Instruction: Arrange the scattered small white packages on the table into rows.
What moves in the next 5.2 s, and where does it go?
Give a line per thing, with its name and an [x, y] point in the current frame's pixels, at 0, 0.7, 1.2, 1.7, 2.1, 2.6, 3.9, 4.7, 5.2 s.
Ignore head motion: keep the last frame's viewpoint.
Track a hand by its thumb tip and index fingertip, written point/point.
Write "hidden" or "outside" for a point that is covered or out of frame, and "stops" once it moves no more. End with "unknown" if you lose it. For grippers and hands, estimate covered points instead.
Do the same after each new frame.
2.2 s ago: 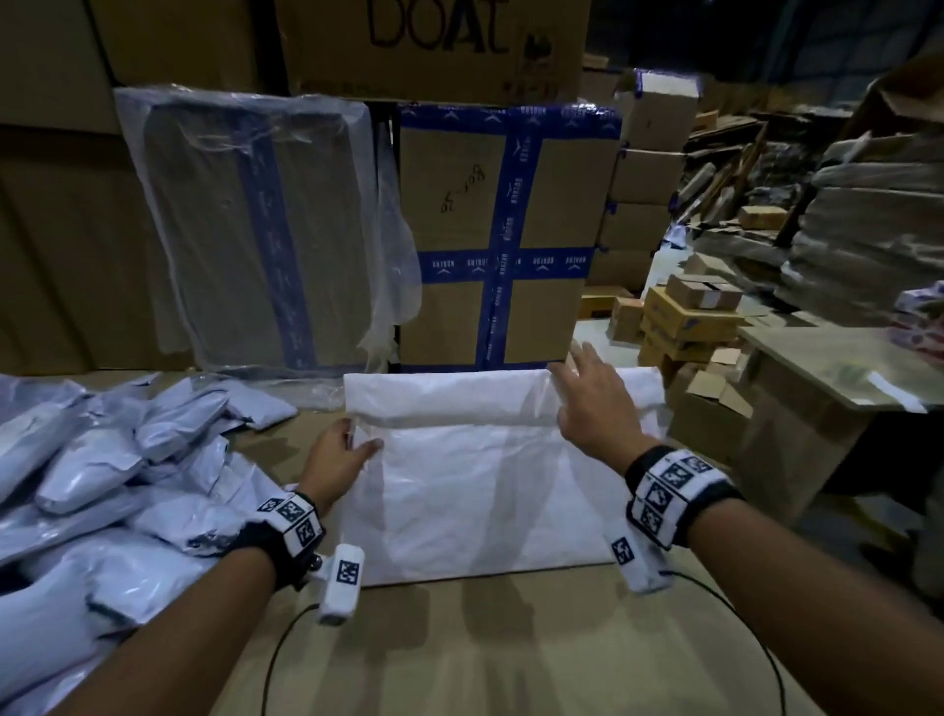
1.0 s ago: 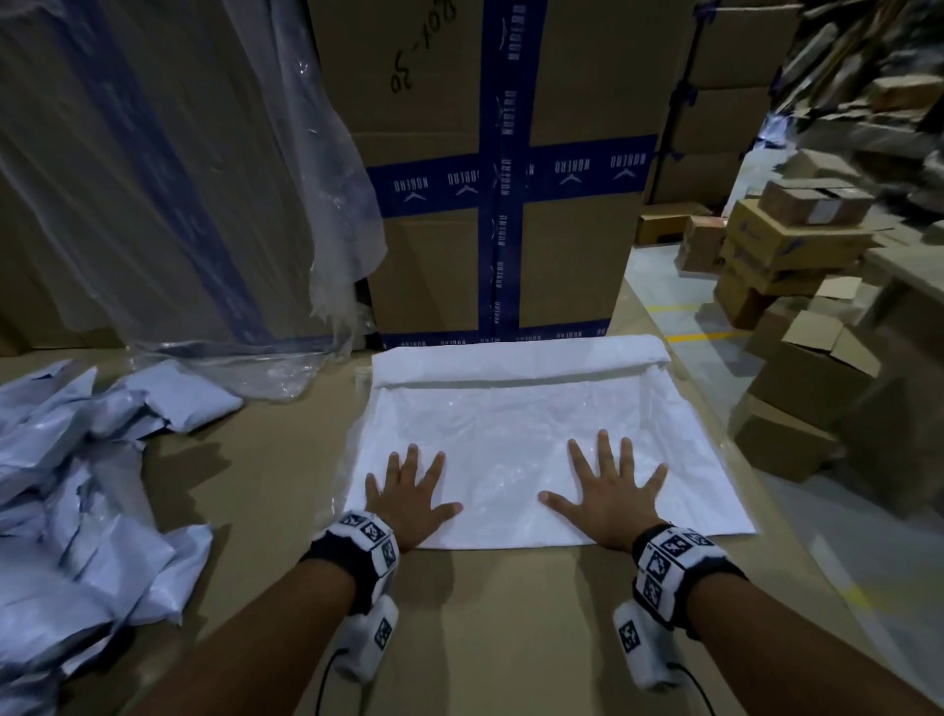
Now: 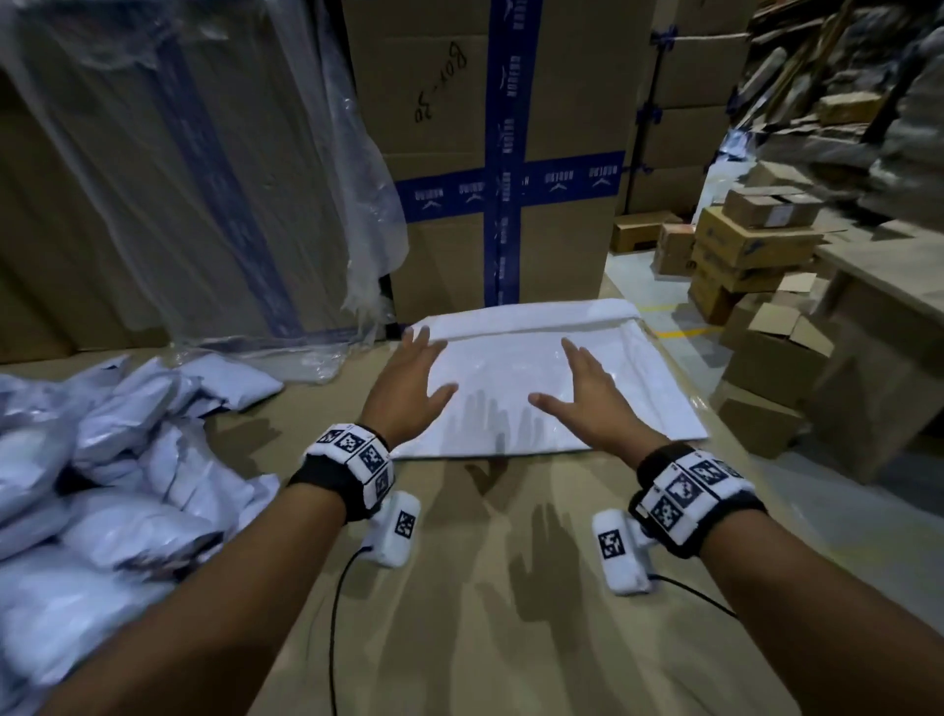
narrow white package: hidden outside outside outside outside outside hidden [483, 657] [483, 657]
small white package: hidden outside outside outside outside [374, 666] stops
white labelled package: hidden outside outside outside outside outside outside [105, 545] [105, 545]
left hand: [452, 385]/[439, 341] outside outside outside outside outside outside outside outside
right hand: [527, 395]/[564, 340] outside outside outside/[42, 658] outside/[52, 673] outside/[288, 699] outside outside outside

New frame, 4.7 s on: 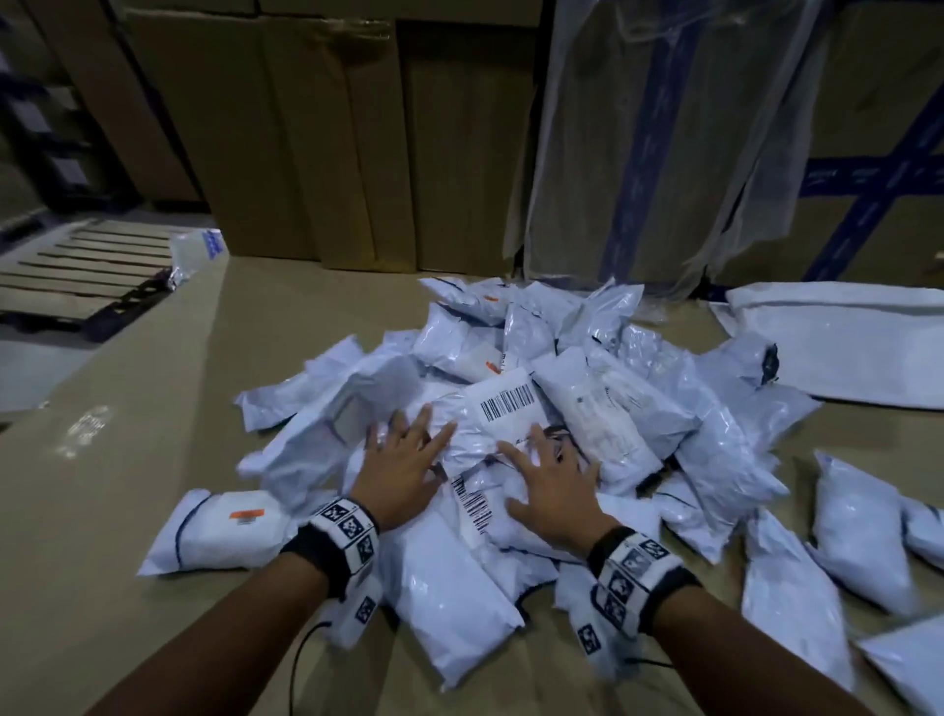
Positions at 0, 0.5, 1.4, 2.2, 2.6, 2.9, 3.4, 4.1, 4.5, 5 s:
white package with large barcode: [494, 413] [494, 413] [494, 413] [494, 413] [515, 432] [425, 500] [377, 560] [377, 560] [377, 560] hidden
long white barcode package: [487, 509] [487, 509] [517, 491] [502, 553] stops
wide white package: [450, 590] [450, 590] [644, 676] [658, 664] [658, 664] [658, 664] [658, 664] [658, 664] hidden hidden
white package with orange sticker: [465, 351] [465, 351] [465, 351] [465, 351] [465, 351] [465, 351] [465, 351] [465, 351] [483, 354] [392, 391]
left hand: [441, 475]/[448, 424] [448, 508]/[435, 468] [607, 567]/[572, 508] [574, 478]/[553, 431] [499, 473]/[497, 418] [436, 475]/[418, 470] [395, 542]/[423, 436] [419, 474]/[409, 411] [468, 394]/[478, 351] [405, 362]/[418, 327]
right hand: [505, 501]/[504, 442] [557, 538]/[569, 484] [701, 491]/[713, 471] [658, 496]/[663, 435] [535, 428]/[548, 382] [462, 455]/[471, 438] [494, 509]/[508, 442] [505, 497]/[517, 468] [522, 425]/[531, 379] [484, 377]/[499, 329]

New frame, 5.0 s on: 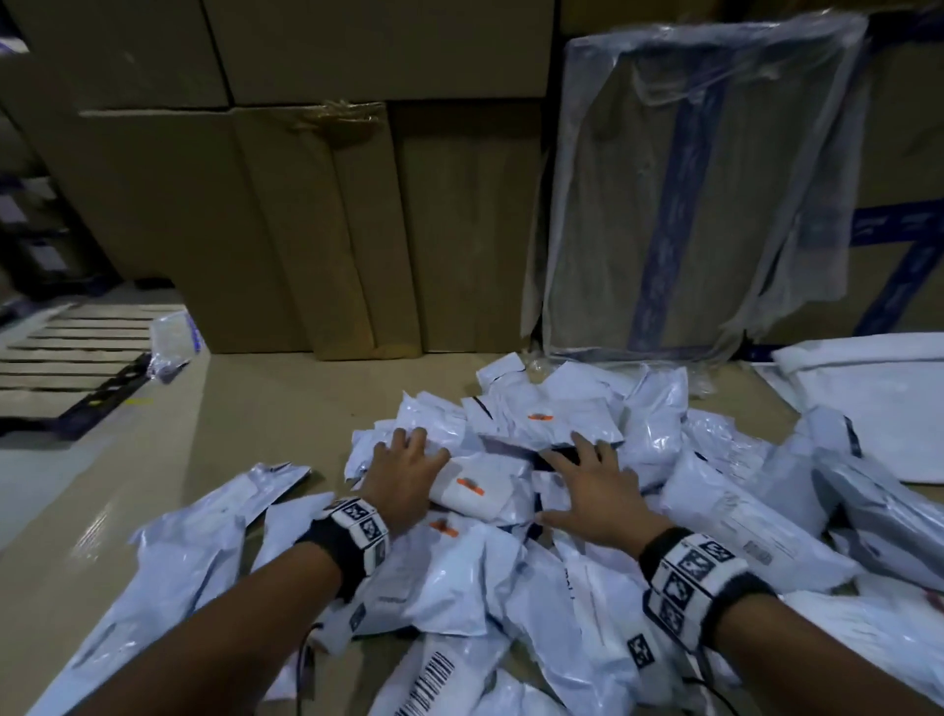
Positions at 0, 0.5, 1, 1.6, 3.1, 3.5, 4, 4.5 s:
left hand: [431, 498]/[442, 449] [398, 450]/[396, 399] [385, 467]/[384, 420] [330, 403]/[351, 372] [489, 422]/[479, 395] [504, 451]/[501, 423] [554, 468]/[544, 456] [705, 478]/[693, 436]
right hand: [536, 515]/[544, 445] [473, 489]/[486, 462] [449, 469]/[464, 453] [423, 423]/[426, 406] [564, 433]/[573, 418] [599, 409]/[603, 403] [711, 433]/[711, 399] [733, 452]/[738, 446]

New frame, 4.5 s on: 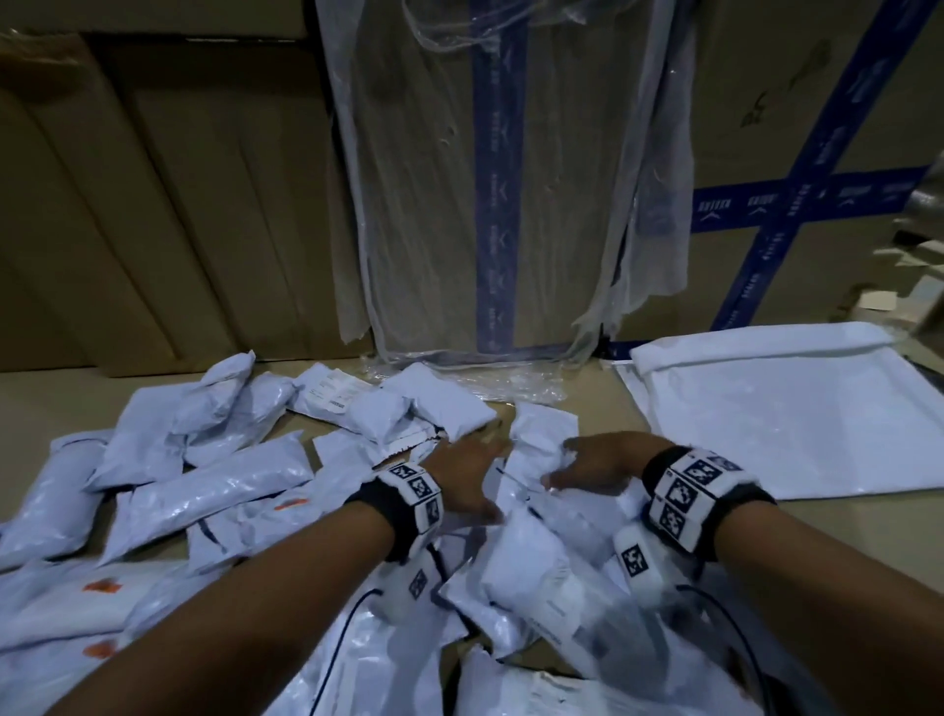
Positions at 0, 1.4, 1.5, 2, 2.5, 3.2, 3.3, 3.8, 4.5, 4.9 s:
short white labelled package: hidden hidden hidden [646, 554] [649, 618] [891, 547] [943, 571] outside outside outside
slim white package: hidden hidden hidden [802, 536] [828, 611] outside outside outside outside outside
crumpled white package: hidden hidden hidden hidden hidden hidden [731, 507] [731, 507] [785, 563] [829, 572]
left hand: [506, 519]/[510, 462] [518, 453]/[503, 424] [538, 451]/[523, 431] [611, 632]/[597, 562] [637, 676]/[620, 578] outside/[875, 518] outside/[918, 539] outside outside/[819, 621] outside/[855, 622]
right hand: [535, 487]/[560, 471] [578, 439]/[574, 400] [599, 439]/[598, 411] [724, 601]/[714, 521] [870, 711]/[870, 603] outside outside outside outside outside

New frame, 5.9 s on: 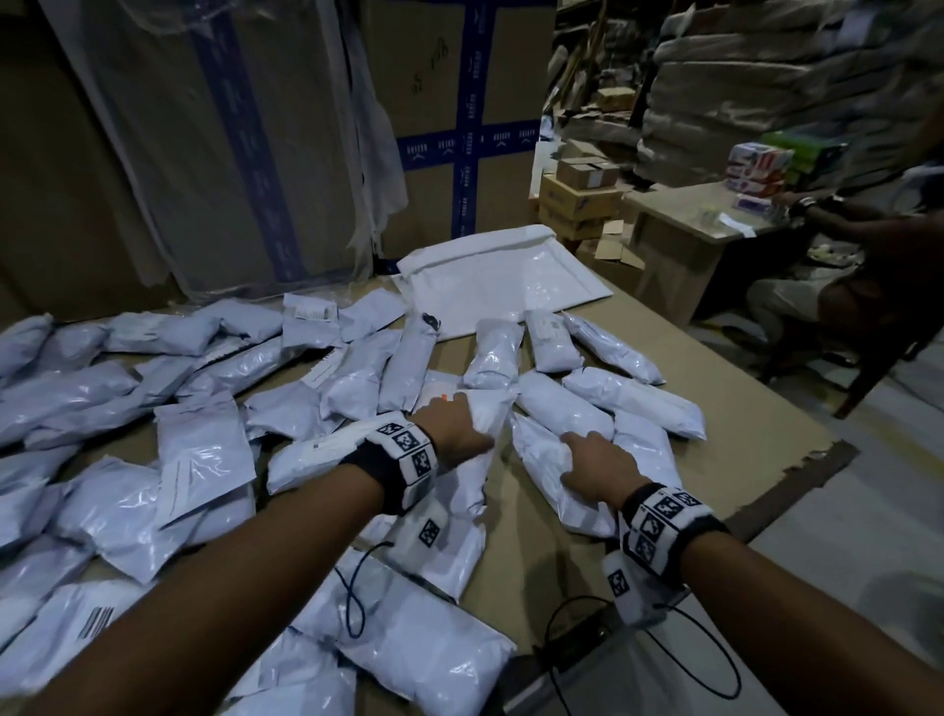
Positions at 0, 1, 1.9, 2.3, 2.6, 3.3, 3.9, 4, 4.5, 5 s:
white package with large barcode: hidden [149, 616] [149, 616] [149, 616] [149, 616] [149, 616] [149, 616] [149, 616] [149, 616] [159, 578]
long white barcode package: hidden outside outside outside outside [240, 658] [228, 681] [224, 688] [235, 685] [278, 668]
long white poly package: [413, 635] [413, 635] [413, 600] [395, 579] [395, 579] [376, 601] [412, 622] [410, 627] [361, 636] [278, 630]
white poly package: hidden [419, 529] [382, 486] [393, 505] [393, 505] [393, 505] [393, 505] [393, 505] [393, 505] [382, 499]
left hand: [495, 444]/[464, 399] [454, 600]/[405, 559] [339, 489]/[314, 493] [200, 586]/[180, 599] outside outside/[217, 671] outside outside outside/[202, 709] [140, 636]/[142, 580]
right hand: [565, 474]/[564, 445] [490, 556]/[463, 473] [386, 559]/[373, 521] outside outside/[229, 656] [342, 634]/[356, 582] [454, 682]/[439, 607] [448, 679]/[435, 609] [345, 657]/[352, 579] [289, 556]/[342, 492]

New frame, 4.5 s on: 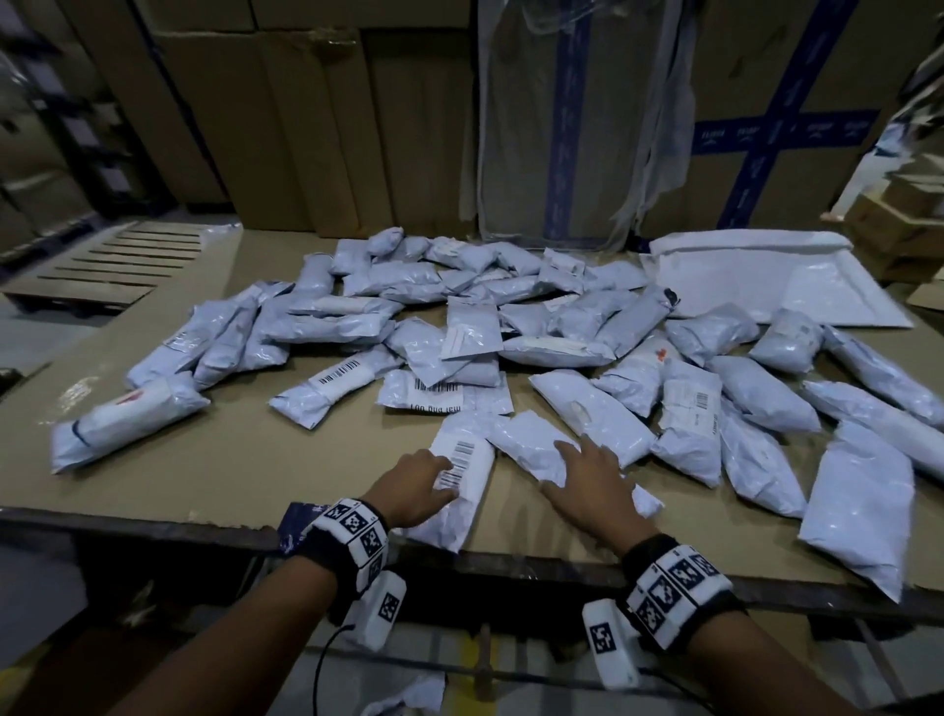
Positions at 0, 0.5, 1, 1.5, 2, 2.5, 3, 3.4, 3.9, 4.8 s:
white package with large barcode: [443, 393] [433, 392] [432, 414] [420, 428] [420, 428] [420, 428] [420, 428] [416, 422] [407, 443] [415, 439]
long white barcode package: [454, 475] [470, 495] [470, 495] [470, 495] [470, 495] [470, 495] [470, 495] [470, 495] [476, 466] [463, 451]
long white poly package: [561, 458] [516, 422] [516, 422] [516, 422] [516, 422] [516, 422] [516, 422] [516, 422] [516, 422] [548, 457]
flat white package: [472, 328] [472, 328] [472, 328] [472, 328] [470, 309] [504, 317] [486, 326] stops
narrow white labelled package: [556, 351] [556, 351] [538, 352] [582, 340] stops
left hand: [454, 487]/[447, 462] [420, 415]/[425, 388] [425, 413]/[424, 406] [440, 379]/[446, 345] [425, 355]/[416, 352] [443, 332]/[446, 327] [465, 338]/[460, 329] [443, 385]/[449, 379] [402, 429]/[398, 419] [513, 431]/[526, 409]
right hand: [539, 476]/[556, 436] [513, 409]/[558, 389] [526, 370]/[538, 338] [502, 332]/[504, 318] [453, 353]/[475, 324] [506, 361]/[529, 332] [489, 361]/[492, 338] [457, 404]/[470, 389] [449, 443]/[453, 401] [563, 432]/[585, 420]

